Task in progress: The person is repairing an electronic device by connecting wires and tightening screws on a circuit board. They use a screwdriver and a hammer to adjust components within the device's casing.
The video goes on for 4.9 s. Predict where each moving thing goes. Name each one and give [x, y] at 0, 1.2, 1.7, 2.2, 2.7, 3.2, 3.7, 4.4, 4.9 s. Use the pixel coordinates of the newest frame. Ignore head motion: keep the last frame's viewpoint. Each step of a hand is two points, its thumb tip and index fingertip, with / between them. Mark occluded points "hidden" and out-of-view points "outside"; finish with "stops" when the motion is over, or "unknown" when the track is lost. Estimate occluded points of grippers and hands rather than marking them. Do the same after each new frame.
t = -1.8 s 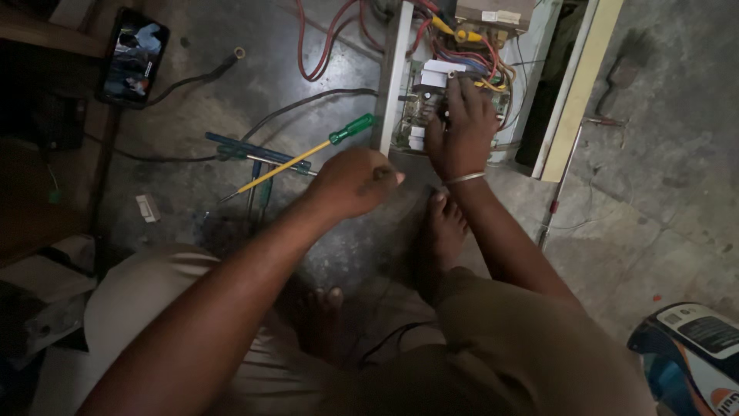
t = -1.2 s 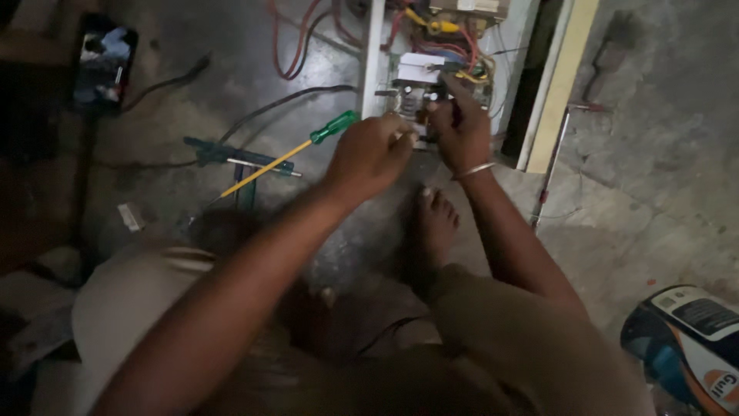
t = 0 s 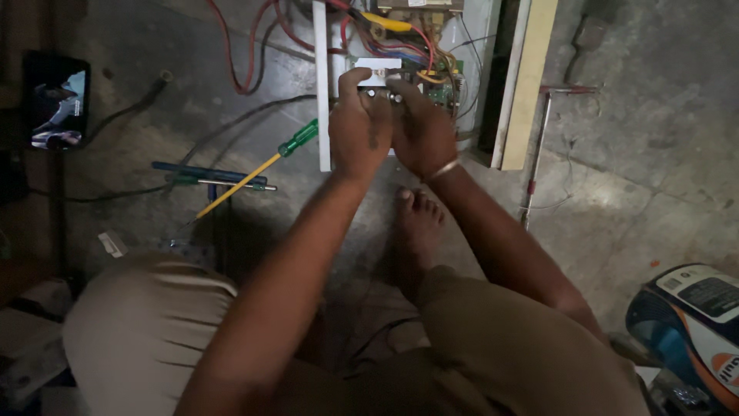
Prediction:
left hand: [381, 92]/[365, 70] [366, 74]/[369, 61] [372, 67]/[375, 51] [371, 68]/[375, 54] [376, 67]/[378, 50] [350, 80]/[343, 59] [86, 306]/[92, 310] [149, 340]/[134, 332] [143, 310]/[142, 303]
right hand: [387, 112]/[389, 78] [417, 72]/[418, 62] [417, 78]/[422, 68] [422, 78]/[426, 69] [424, 78]/[425, 72] [413, 75]/[416, 67] [404, 78]/[406, 72] [429, 80]/[424, 70] [415, 64]/[423, 56]

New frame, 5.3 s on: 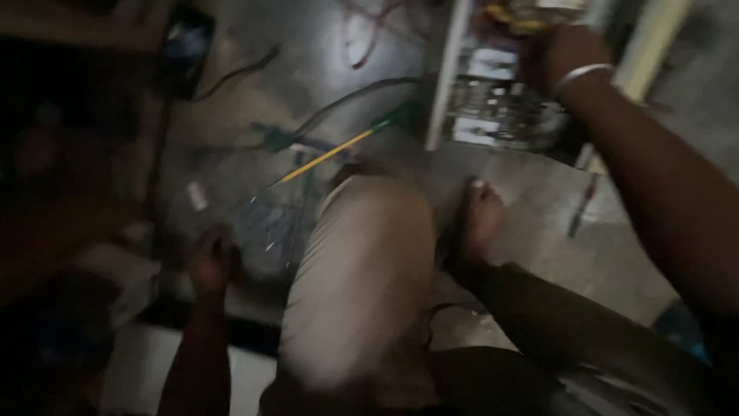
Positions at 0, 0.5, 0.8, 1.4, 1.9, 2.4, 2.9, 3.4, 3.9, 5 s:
left hand: [230, 246]/[222, 233] [244, 216]/[239, 217] [444, 125]/[435, 120] [512, 59]/[507, 54] [508, 61]/[508, 58] [507, 54]/[508, 51] [506, 60]/[501, 63] [512, 64]/[515, 60] [512, 70]/[504, 66] [513, 69]/[507, 60]
right hand: [524, 61]/[539, 56] [507, 68]/[524, 57] [513, 70]/[525, 66] [511, 73]/[523, 68] [511, 72]/[525, 65] [511, 72]/[527, 64] [512, 73]/[529, 61] [510, 71]/[525, 62] [511, 71]/[525, 69] [513, 68]/[529, 69]

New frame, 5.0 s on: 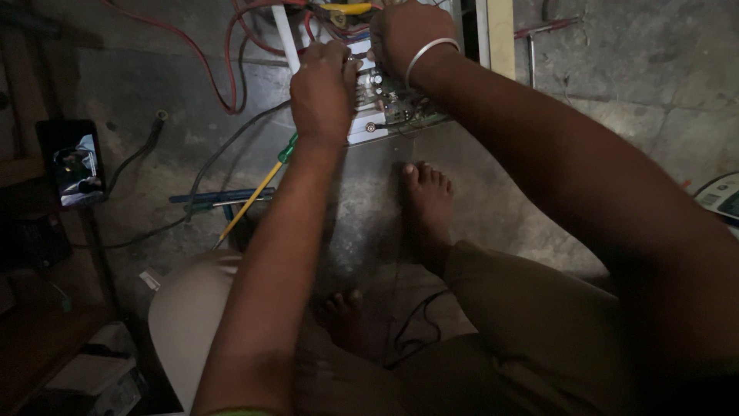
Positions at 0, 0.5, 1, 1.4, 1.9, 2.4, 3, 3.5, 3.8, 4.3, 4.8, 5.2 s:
left hand: [356, 61]/[346, 54] [357, 60]/[348, 58] [356, 61]/[355, 50] [358, 65]/[351, 52] [356, 63]/[352, 54] [355, 62]/[354, 48] [354, 62]/[352, 41] [353, 62]/[348, 40] [349, 59]/[351, 42] [350, 58]/[357, 36] [345, 62]/[352, 31] [348, 66]/[347, 28]

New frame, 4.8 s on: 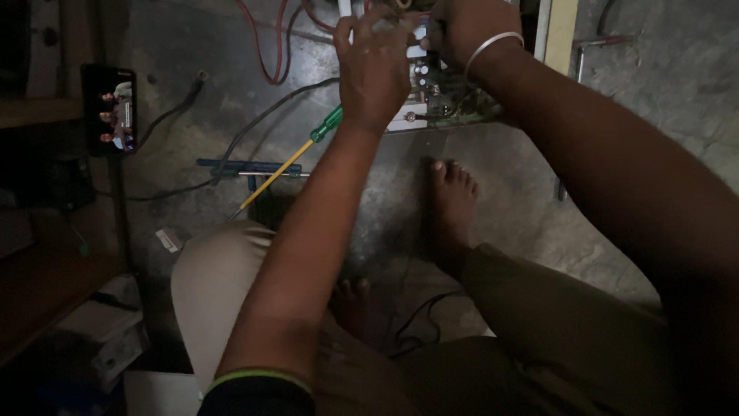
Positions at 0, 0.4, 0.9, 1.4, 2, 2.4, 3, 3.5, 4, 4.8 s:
T-handle socket wrench with red tape: [580, 69] [580, 69] [580, 69] [580, 69] [580, 69] [580, 69] [572, 109] [704, 127] [617, 13] [435, 34]
left hand: [397, 47]/[411, 16] [399, 52]/[406, 12] [402, 49]/[402, 18] [409, 51]/[399, 16] [407, 46]/[403, 18] [405, 48]/[402, 24] [387, 53]/[398, 9] [382, 58]/[393, 25] [386, 87]/[385, 38] [383, 54]/[384, 40]
right hand: [424, 41]/[440, 33] [425, 43]/[442, 33] [428, 36]/[445, 31] [425, 43]/[447, 30] [424, 42]/[444, 30] [540, 11]/[526, 3] [565, 149]/[578, 138] [647, 125]/[648, 124] [565, 42]/[555, 17] [398, 61]/[389, 45]

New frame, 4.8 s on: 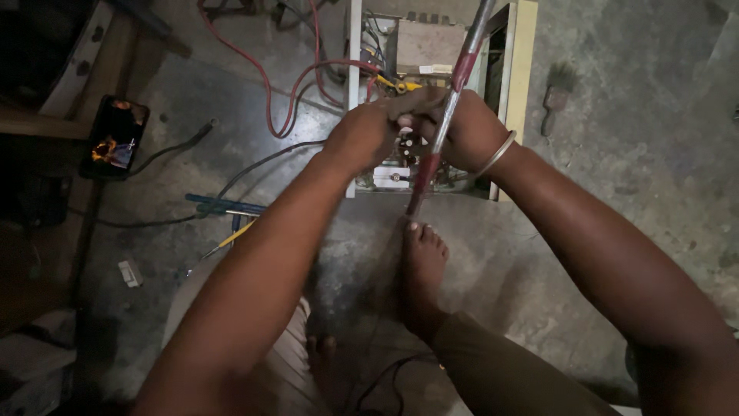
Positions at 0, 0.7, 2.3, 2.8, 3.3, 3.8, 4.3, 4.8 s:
T-handle socket wrench with red tape: [436, 112] [442, 78] hidden [437, 99] [441, 112] [438, 107] [453, 108] [453, 93]
left hand: [393, 122]/[393, 114] [390, 125]/[398, 108] [396, 131]/[394, 110] [401, 136]/[389, 105] stops
right hand: [411, 124]/[404, 113] [433, 101]/[469, 18] unknown

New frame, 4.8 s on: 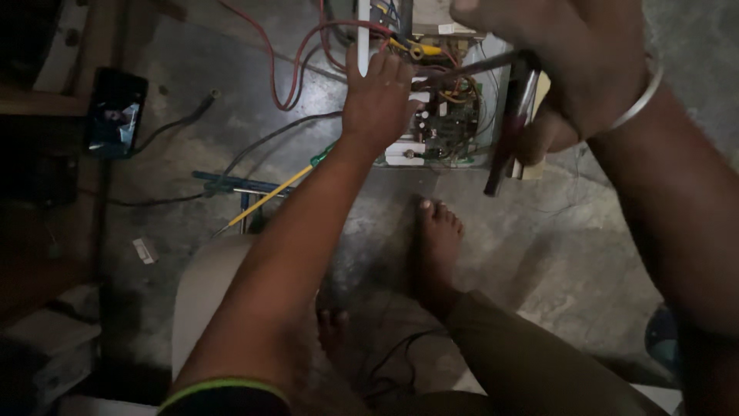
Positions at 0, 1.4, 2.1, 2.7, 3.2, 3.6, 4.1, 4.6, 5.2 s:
T-handle socket wrench with red tape: [485, 66] [439, 113] [444, 115] [463, 130] [448, 168] [453, 145] [486, 170] [470, 189] [466, 190]
left hand: [419, 108]/[407, 71] [416, 91]/[412, 71] [413, 93]/[414, 67] [396, 141]/[414, 121] [420, 160]/[435, 153] [415, 165]/[428, 162] [442, 177]/[432, 170] [425, 173]/[424, 168] [424, 170]/[431, 169]
right hand: [520, 168]/[468, 30] [461, 163]/[443, 142] [471, 97]/[474, 92] [460, 207]/[465, 195] [456, 229]/[450, 204] [467, 199]/[460, 148] [559, 216]/[511, 151] [494, 229]/[537, 235] [535, 232]/[475, 195]

